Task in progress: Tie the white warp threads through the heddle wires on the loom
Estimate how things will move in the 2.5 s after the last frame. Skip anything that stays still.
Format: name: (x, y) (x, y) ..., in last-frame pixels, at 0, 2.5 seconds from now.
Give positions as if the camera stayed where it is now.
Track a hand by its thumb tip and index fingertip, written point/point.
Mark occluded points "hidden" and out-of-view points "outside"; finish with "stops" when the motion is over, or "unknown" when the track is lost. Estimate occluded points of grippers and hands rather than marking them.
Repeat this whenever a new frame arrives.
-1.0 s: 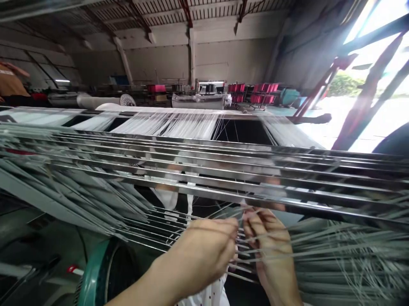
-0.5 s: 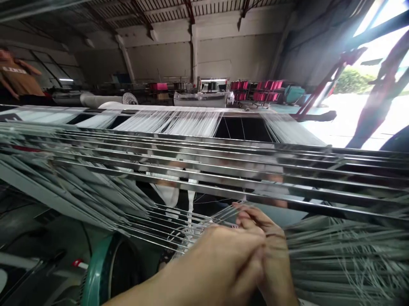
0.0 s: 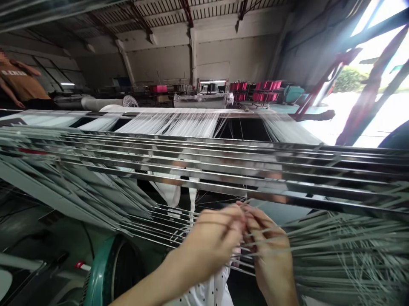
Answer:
left hand: (243, 219)/(249, 229) (207, 193)/(206, 191)

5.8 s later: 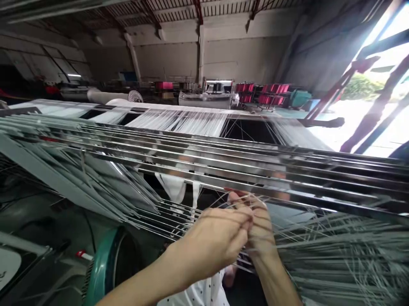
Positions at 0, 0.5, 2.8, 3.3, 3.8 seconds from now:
white warp threads: (242, 201) (247, 204) hidden (239, 207) (246, 208)
flat grey heddle wires: (262, 229) (270, 238) (272, 235) (268, 233) (272, 248)
right hand: (233, 199)/(237, 197) (250, 209)/(252, 212) unknown

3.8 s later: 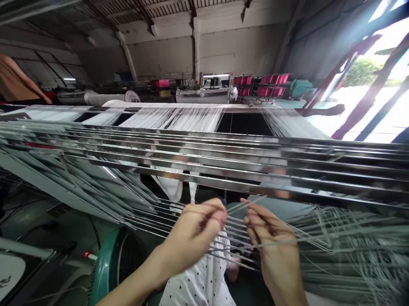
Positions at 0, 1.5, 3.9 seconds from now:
white warp threads: (242, 202) (240, 200) (235, 194)
flat grey heddle wires: (270, 241) (267, 239) (259, 233)
left hand: (226, 216)/(226, 233) (212, 195)/(216, 192) (206, 183)/(207, 188)
right hand: (247, 211)/(246, 203) (249, 216)/(247, 209) (233, 194)/(234, 192)

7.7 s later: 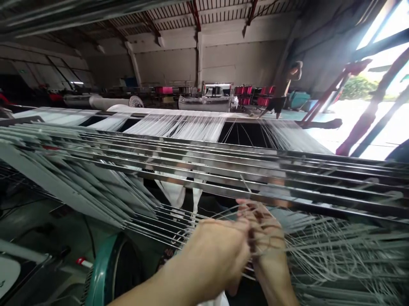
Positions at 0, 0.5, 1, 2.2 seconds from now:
white warp threads: (243, 204) (251, 210) (261, 217) (262, 241)
flat grey heddle wires: (268, 236) (277, 240) (287, 244) (280, 254)
left hand: (246, 240)/(249, 251) (222, 205)/(224, 205) unknown
right hand: (240, 212)/(245, 214) (250, 217)/(251, 213) (271, 224)/(269, 225) (267, 238)/(265, 236)

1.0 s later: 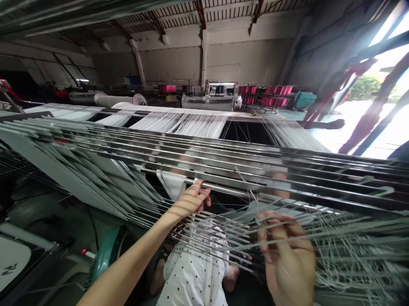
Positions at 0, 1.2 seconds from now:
white warp threads: (258, 212) (258, 236)
flat grey heddle wires: (281, 238) (275, 249)
right hand: (267, 219)/(266, 220) (263, 233)/(261, 232)

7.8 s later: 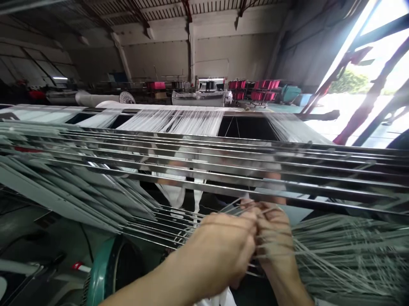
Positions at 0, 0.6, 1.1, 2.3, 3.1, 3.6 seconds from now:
white warp threads: (247, 202) (246, 201) (258, 211) (288, 232) (262, 218) (246, 206)
flat grey heddle wires: (270, 233) (269, 229) (284, 238) (308, 249) (288, 246) hidden
left hand: (246, 236)/(251, 230) (241, 224)/(251, 225) unknown

